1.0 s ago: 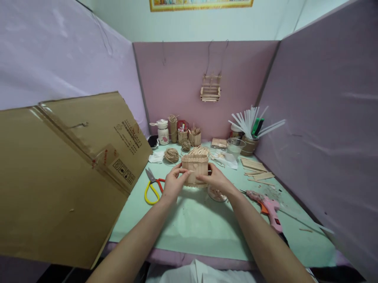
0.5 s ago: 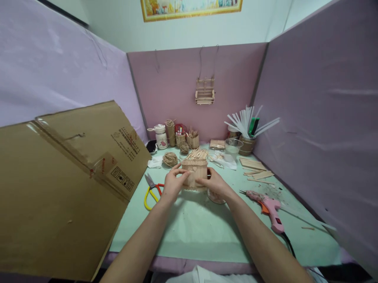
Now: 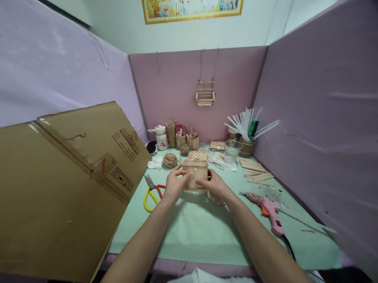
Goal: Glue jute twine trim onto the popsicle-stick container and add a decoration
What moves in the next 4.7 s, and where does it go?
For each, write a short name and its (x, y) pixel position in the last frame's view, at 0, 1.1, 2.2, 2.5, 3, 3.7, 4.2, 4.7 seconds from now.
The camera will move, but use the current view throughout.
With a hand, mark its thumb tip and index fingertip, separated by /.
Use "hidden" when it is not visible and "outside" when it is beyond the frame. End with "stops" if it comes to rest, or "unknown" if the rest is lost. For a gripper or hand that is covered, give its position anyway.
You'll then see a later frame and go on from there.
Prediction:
left hand: (190, 173)/(190, 174) (190, 172)/(189, 174) (191, 172)/(183, 167) (193, 172)/(181, 165) (194, 172)/(186, 167) (193, 172)/(186, 167) (195, 177)/(186, 165) (196, 177)/(186, 165)
right hand: (196, 180)/(201, 171) (197, 181)/(201, 172) (196, 181)/(201, 172) (196, 180)/(201, 172) (196, 182)/(201, 173) (196, 182)/(201, 173) (198, 181)/(201, 174) (201, 173)/(200, 172)

